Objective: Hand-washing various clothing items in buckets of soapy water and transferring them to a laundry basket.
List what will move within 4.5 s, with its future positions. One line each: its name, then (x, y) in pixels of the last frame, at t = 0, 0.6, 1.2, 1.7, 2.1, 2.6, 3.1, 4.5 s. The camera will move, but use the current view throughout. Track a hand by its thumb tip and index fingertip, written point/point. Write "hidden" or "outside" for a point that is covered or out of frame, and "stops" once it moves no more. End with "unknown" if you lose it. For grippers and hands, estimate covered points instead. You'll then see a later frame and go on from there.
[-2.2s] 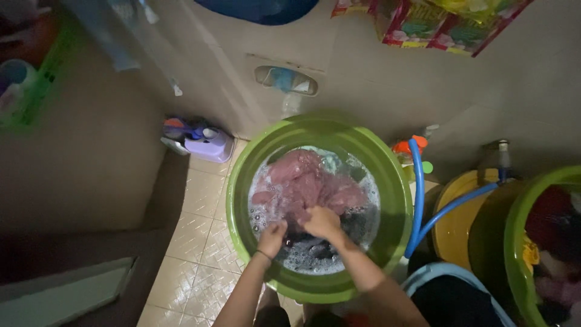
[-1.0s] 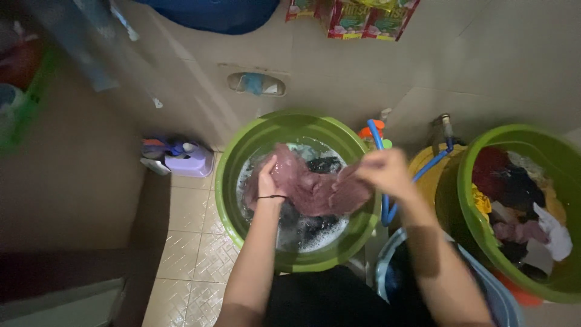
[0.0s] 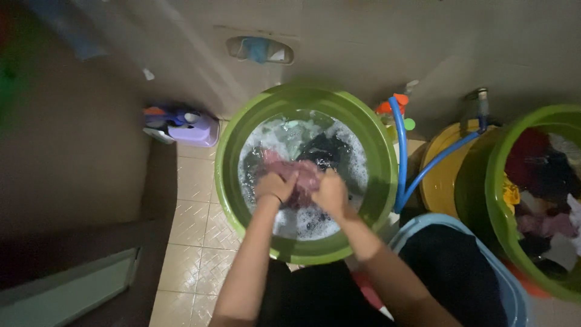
dusty pink garment: (296, 179) (296, 185) (293, 161) (280, 158) (275, 160) (302, 172) (294, 156) (296, 123)
left hand: (299, 174)/(280, 183) (293, 206)/(290, 194) (256, 165)/(307, 170) (285, 154)/(273, 140) (310, 168)/(312, 162) (305, 159)/(318, 163) (247, 145)/(288, 124) (272, 95)/(307, 82)
right hand: (313, 190)/(314, 176) (312, 201)/(315, 194) (306, 159)/(298, 147) (266, 187)/(268, 162) (278, 168)/(285, 153) (283, 149)/(302, 115) (300, 182)/(284, 117) (269, 175)/(303, 86)

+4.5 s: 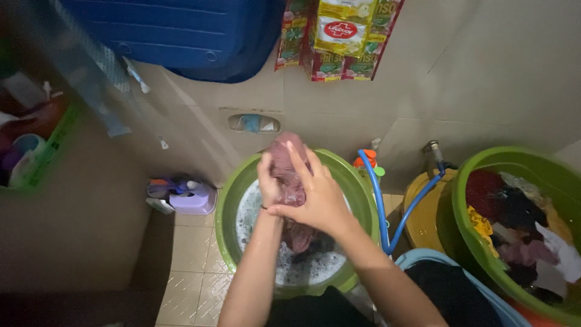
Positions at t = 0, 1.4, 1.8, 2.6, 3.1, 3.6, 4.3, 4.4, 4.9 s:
dusty pink garment: (289, 173) (299, 210) (298, 212) (408, 201) (460, 305) (445, 307) outside stops
long black garment: (313, 247) (313, 247) (313, 247) (313, 247) (313, 247) (313, 247) (313, 247) (313, 247) (284, 152)
left hand: (270, 156)/(295, 146) (273, 171)/(283, 169) (269, 168)/(285, 166) (405, 178)/(425, 174) (501, 283)/(489, 263) (429, 302)/(460, 294) (292, 229)/(286, 222) (284, 244)/(278, 236) (283, 247)/(277, 240)
right hand: (271, 209)/(291, 143) (279, 178)/(287, 166) (274, 174)/(284, 170) (486, 184)/(492, 188) (554, 311)/(565, 317) (443, 312)/(469, 308) (335, 243)/(335, 229) (322, 248)/(321, 232) (289, 233)/(277, 207)

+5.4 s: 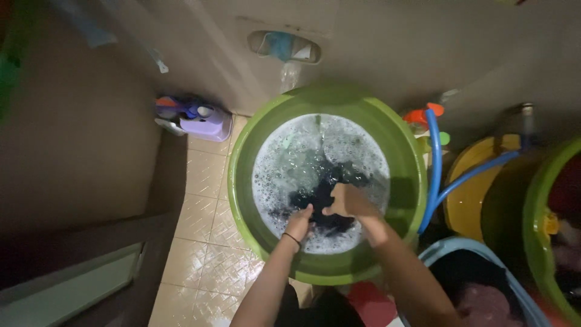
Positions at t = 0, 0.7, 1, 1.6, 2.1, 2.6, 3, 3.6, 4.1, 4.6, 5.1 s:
long black garment: (325, 198) (336, 228) (318, 229) (342, 183) (424, 158) (346, 223) (338, 200) (315, 189) (327, 180) (316, 206) (324, 208)
left hand: (311, 204)/(314, 210) (309, 202)/(330, 201) (322, 204)/(332, 207) (324, 205)/(318, 192) (344, 240)/(342, 212) (372, 189)/(367, 128) (350, 187)/(354, 129) (321, 213)/(311, 189) (341, 210)/(303, 157) (343, 173)/(344, 154) (360, 174)/(354, 143)
right hand: (327, 216)/(339, 200) (297, 290)/(306, 277) (319, 216)/(326, 215) (422, 171)/(424, 175) outside (368, 202)/(385, 141) (357, 186)/(359, 121) (333, 204)/(322, 190) (333, 185)/(333, 170) (315, 207)/(288, 184) (322, 223)/(313, 160)

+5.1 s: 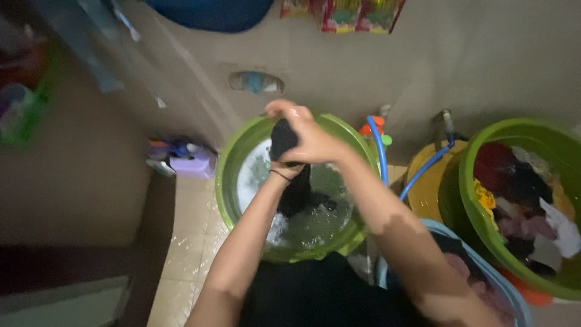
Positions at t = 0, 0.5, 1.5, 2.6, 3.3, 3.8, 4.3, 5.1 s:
long black garment: (289, 163) (285, 125) (276, 144) (279, 128) (281, 134) (283, 109) (261, 109) (257, 145)
left hand: (314, 145)/(307, 127) (311, 115)/(306, 102) (319, 136)/(321, 137) (310, 150)/(279, 99) (302, 128)/(299, 113) (308, 118)/(296, 101) (308, 174)/(303, 141) (305, 138)/(299, 121)
right hand: (284, 159)/(272, 114) (280, 156)/(286, 140) (303, 181)/(296, 118) (285, 132)/(272, 98) (309, 149)/(307, 114) (276, 151)/(290, 119) (274, 140)/(282, 114) (344, 117)/(305, 112)

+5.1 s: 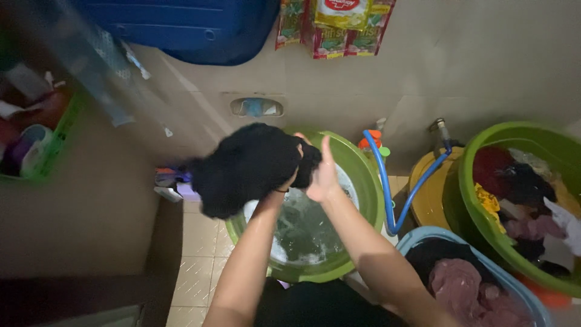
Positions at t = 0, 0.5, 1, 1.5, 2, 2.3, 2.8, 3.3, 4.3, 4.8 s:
long black garment: (250, 168) (254, 164) (259, 162) (395, 120) (385, 139) (326, 168) (324, 181) (438, 274) stops
mint green printed garment: (286, 227) (286, 227) (286, 227) (286, 227) (286, 227) (286, 227) (286, 227) (286, 227) (283, 202) (262, 187)
left hand: (297, 158)/(290, 142) (290, 173)/(281, 147) (290, 179)/(283, 145) (391, 164)/(403, 130) (382, 147)/(382, 133) (314, 180)/(307, 147) (298, 170)/(299, 159) (258, 174)/(250, 178) (252, 211)/(277, 218) (250, 187)/(266, 170)
right hand: (329, 137)/(293, 134) (285, 131)/(277, 135) (289, 140)/(281, 148) (421, 124)/(429, 117) (414, 132)/(414, 135) (335, 171)/(340, 158) (323, 162)/(332, 152) (304, 174)/(304, 169) (275, 184)/(275, 190) (248, 211)/(255, 200)

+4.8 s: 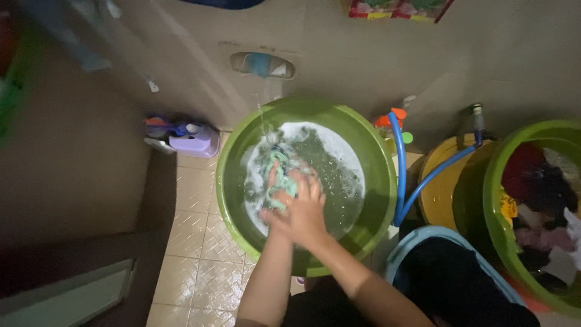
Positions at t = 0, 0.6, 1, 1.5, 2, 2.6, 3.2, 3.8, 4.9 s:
mint green printed garment: (281, 180) (298, 180) (292, 175) (310, 181) (297, 186) (292, 170) (328, 192) outside (533, 325)
left hand: (266, 178)/(288, 158) (286, 171)/(294, 166) (280, 169)/(290, 154) (272, 153)/(304, 142) (277, 145)/(299, 150) (283, 150)/(294, 144) (309, 141)/(308, 141) (531, 247)/outside (465, 276)/(462, 245)
right hand: (265, 214)/(273, 198) (296, 163)/(299, 165) (291, 192)/(293, 159) (313, 163)/(317, 146) (274, 187)/(289, 165) (287, 163)/(298, 163) (341, 149)/(338, 140) outside outside

